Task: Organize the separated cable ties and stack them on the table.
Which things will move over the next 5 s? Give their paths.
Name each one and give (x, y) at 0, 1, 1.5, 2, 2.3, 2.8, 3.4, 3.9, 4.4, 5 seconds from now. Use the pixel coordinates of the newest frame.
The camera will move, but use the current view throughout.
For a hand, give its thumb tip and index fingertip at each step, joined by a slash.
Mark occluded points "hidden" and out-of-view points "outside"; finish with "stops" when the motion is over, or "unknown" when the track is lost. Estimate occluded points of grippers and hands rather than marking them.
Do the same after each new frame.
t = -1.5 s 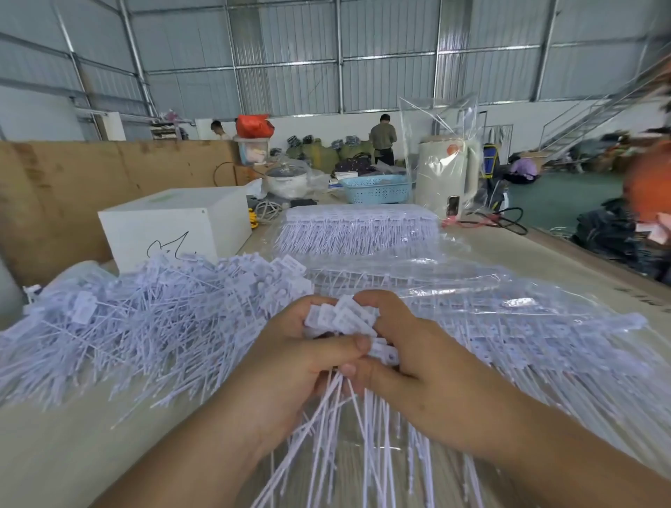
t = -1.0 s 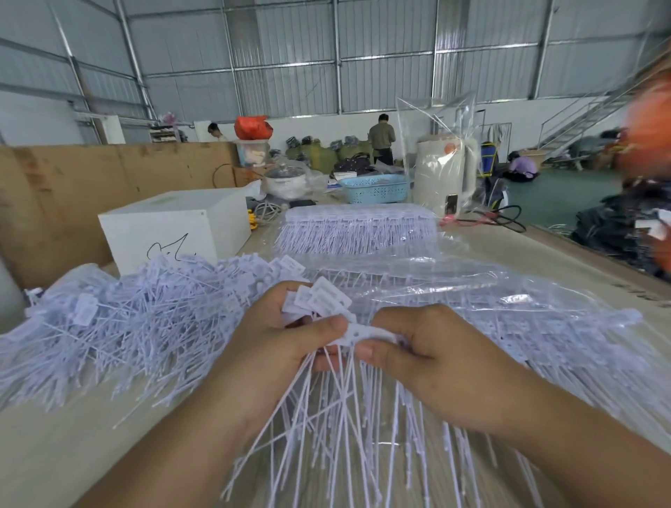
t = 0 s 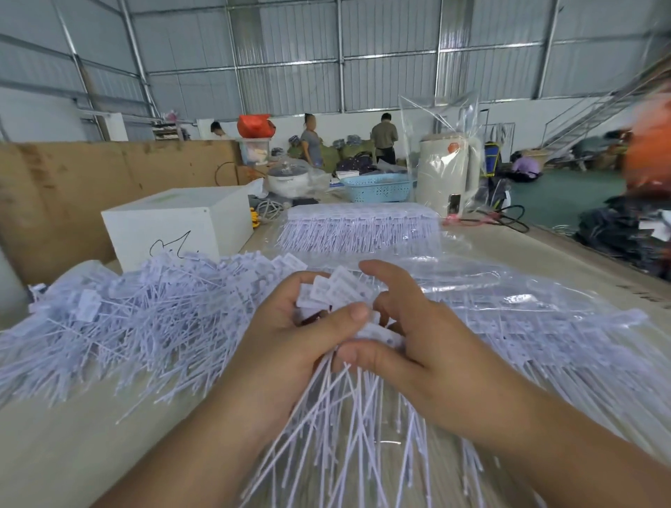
bunch of white cable ties: (335, 325) (311, 301) (332, 315) (357, 318) (382, 301) (380, 296) (290, 307) (281, 310) (267, 292) hidden
strip of joined white cable ties: hidden hidden hidden hidden hidden hidden hidden hidden (434, 340) (377, 335)
left hand: (383, 327)/(357, 282) (335, 297)/(316, 265) (356, 314)/(346, 282) (378, 314)/(361, 275) (427, 389)/(333, 256) (373, 359)/(393, 346) (283, 311)/(262, 267) (291, 309)/(286, 270) (303, 316)/(314, 289) (346, 344)/(364, 326)
right hand: (343, 348)/(350, 263) (363, 306)/(383, 339) (347, 331)/(341, 283) (359, 321)/(350, 300) (380, 294)/(382, 268) (363, 294)/(371, 267) (342, 378)/(353, 377) (352, 374)/(349, 350) (364, 364)/(360, 346) (368, 353)/(373, 344)

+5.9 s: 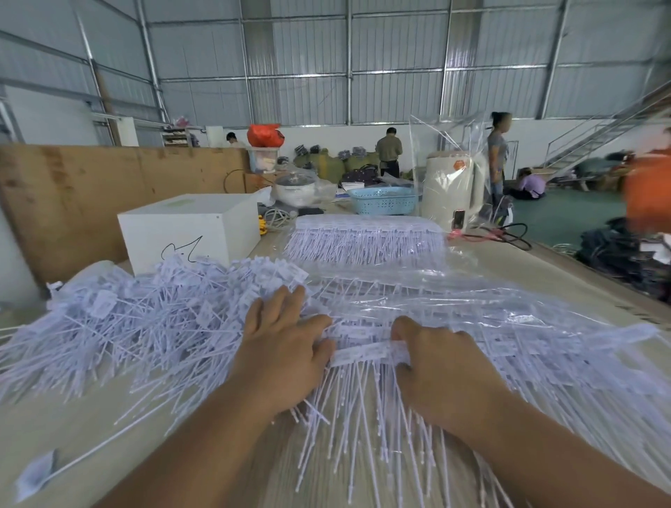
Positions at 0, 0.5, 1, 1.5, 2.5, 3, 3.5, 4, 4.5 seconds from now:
strip of joined white cable ties: (369, 358) (362, 324) (365, 331) (371, 331) (374, 340) (359, 329) (385, 330) (367, 335) (356, 313)
left hand: (329, 327)/(335, 305) (328, 313)/(335, 307) (326, 297)/(348, 324) (366, 315)/(357, 325) (355, 307)/(352, 320) (328, 302)/(322, 310) (375, 366)/(371, 337) (345, 330)/(343, 333) (285, 290)/(286, 287)
right hand: (402, 349)/(388, 326) (404, 339)/(410, 350) (373, 338)/(376, 333) (382, 339)/(390, 334) (364, 352)/(412, 352) (392, 314)/(429, 344) (380, 325)/(403, 340) (393, 328)/(438, 378) (403, 315)/(453, 353)

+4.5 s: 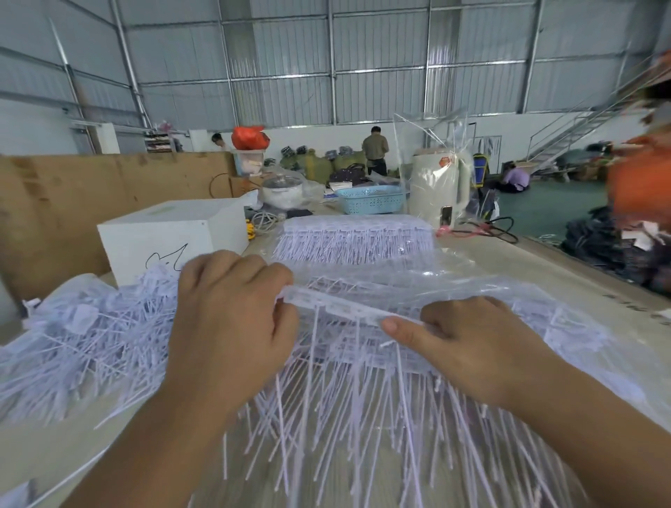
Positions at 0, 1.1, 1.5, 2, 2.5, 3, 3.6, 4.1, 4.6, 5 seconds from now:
strip of joined white cable ties: (346, 319) (376, 333) (351, 334) (341, 323) (372, 338) (364, 318) (338, 291) (353, 315) (369, 300) (359, 270)
left hand: (272, 299)/(274, 295) (331, 308)/(342, 300) (278, 303)/(276, 304) (242, 282)/(243, 288) (338, 337)/(338, 305) (321, 311)/(328, 298) (278, 308)/(282, 299) (304, 334)/(317, 304) (341, 320)/(352, 283) (321, 283)/(258, 246)
right hand: (393, 319)/(445, 354) (406, 368)/(430, 351) (381, 351)/(424, 345) (387, 327)/(441, 346) (387, 332)/(399, 327) (379, 323)/(419, 338) (404, 313)/(414, 266) (394, 310)/(395, 327) (391, 335)/(367, 281) (463, 255)/(439, 258)

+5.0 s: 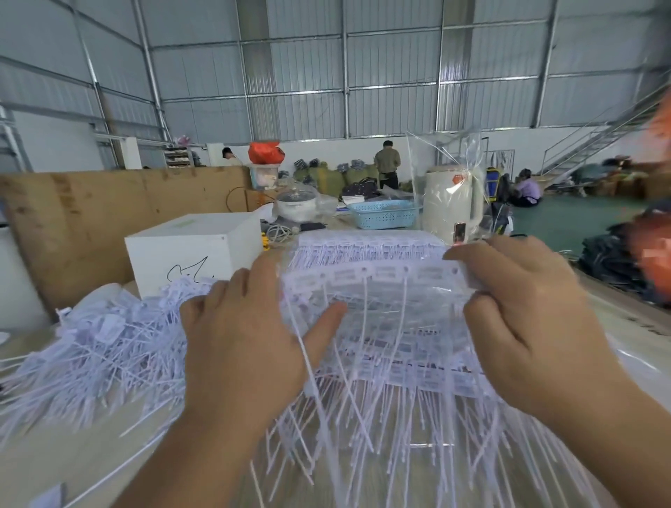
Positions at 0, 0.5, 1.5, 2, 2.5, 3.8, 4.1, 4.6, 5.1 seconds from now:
strip of joined white cable ties: (377, 291) (440, 325) (438, 330) (461, 365) (475, 359) (491, 354) (499, 347) (487, 352) (491, 353)
bunch of white cable ties: hidden hidden hidden hidden (347, 361) (368, 389) (374, 350) (357, 352) (363, 385)
left hand: (341, 303)/(280, 265) (376, 336)/(364, 325) (376, 362)/(354, 351) (373, 350)/(357, 382) (354, 305)/(363, 346) (390, 349)/(382, 382) (371, 317)/(379, 339) (338, 315)/(352, 333) (394, 338)/(398, 371)
right hand: (480, 281)/(456, 282) (388, 345)/(358, 292) (368, 361)/(343, 320) (361, 391)/(342, 376) (366, 342)/(376, 374) (374, 363)/(400, 395) (393, 333)/(399, 362) (377, 333)/(379, 361) (374, 370)/(367, 327)

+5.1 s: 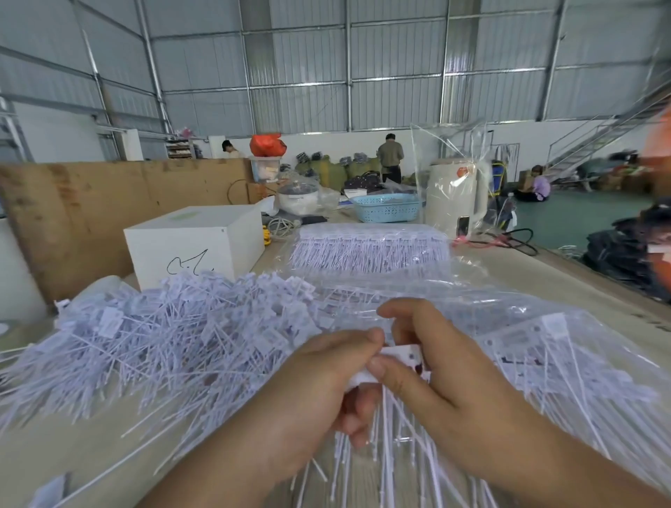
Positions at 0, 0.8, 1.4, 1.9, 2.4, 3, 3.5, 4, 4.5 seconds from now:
strip of joined white cable ties: (498, 348) (495, 349) (501, 350) (508, 353) (514, 349) (497, 355) (491, 355) (494, 358) (428, 335)
bunch of white cable ties: (365, 379) (368, 391) (376, 395) (371, 391) (348, 351) (379, 397) (364, 387) (365, 367) (381, 386)
left hand: (396, 332)/(401, 366) (395, 357)/(399, 383) (397, 354)/(400, 381) (400, 348)/(393, 382) (350, 303)/(351, 341) (401, 354)/(382, 399) (387, 343)/(388, 379) (374, 320)/(385, 363) (399, 334)/(418, 359)
right hand: (376, 364)/(369, 320) (384, 361)/(406, 382) (377, 388)/(399, 389) (381, 379)/(398, 385) (391, 313)/(411, 342) (369, 397)/(354, 325) (375, 379)/(379, 374) (377, 343)/(391, 354) (404, 342)/(385, 287)

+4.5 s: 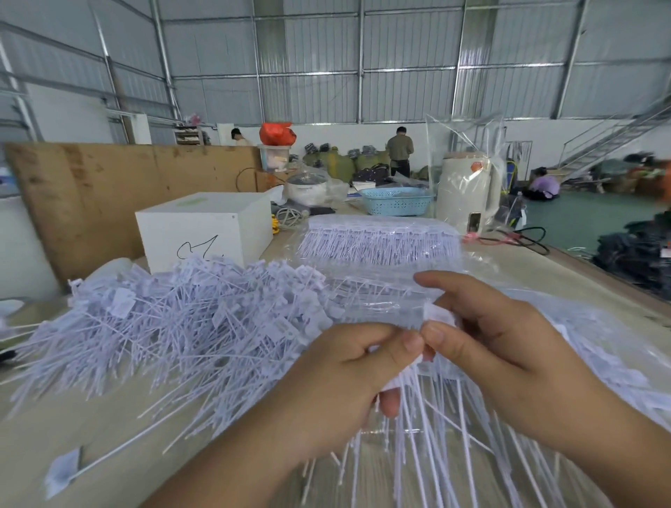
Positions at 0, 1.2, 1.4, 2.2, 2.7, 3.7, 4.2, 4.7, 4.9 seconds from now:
strip of joined white cable ties: (451, 325) (504, 346) (449, 342) (433, 364) (432, 343) (416, 348) (464, 279) (431, 363) (430, 367)
bunch of white cable ties: (401, 375) (371, 359) (373, 344) (375, 353) (374, 334) (365, 339) (371, 320) (372, 340) (375, 346)
left hand: (422, 323)/(437, 350) (405, 342)/(396, 353) (402, 312)/(397, 331) (422, 351)/(406, 351) (406, 320)/(396, 324) (403, 323)/(383, 330) (378, 297)/(369, 313) (421, 356)/(399, 337) (418, 360)/(401, 342)
right hand: (427, 331)/(407, 276) (393, 371)/(392, 367) (407, 336)/(414, 348) (372, 376)/(373, 303) (394, 345)/(430, 373) (393, 357)/(384, 346) (448, 277)/(470, 337) (388, 381)/(388, 274) (384, 385)/(382, 273)

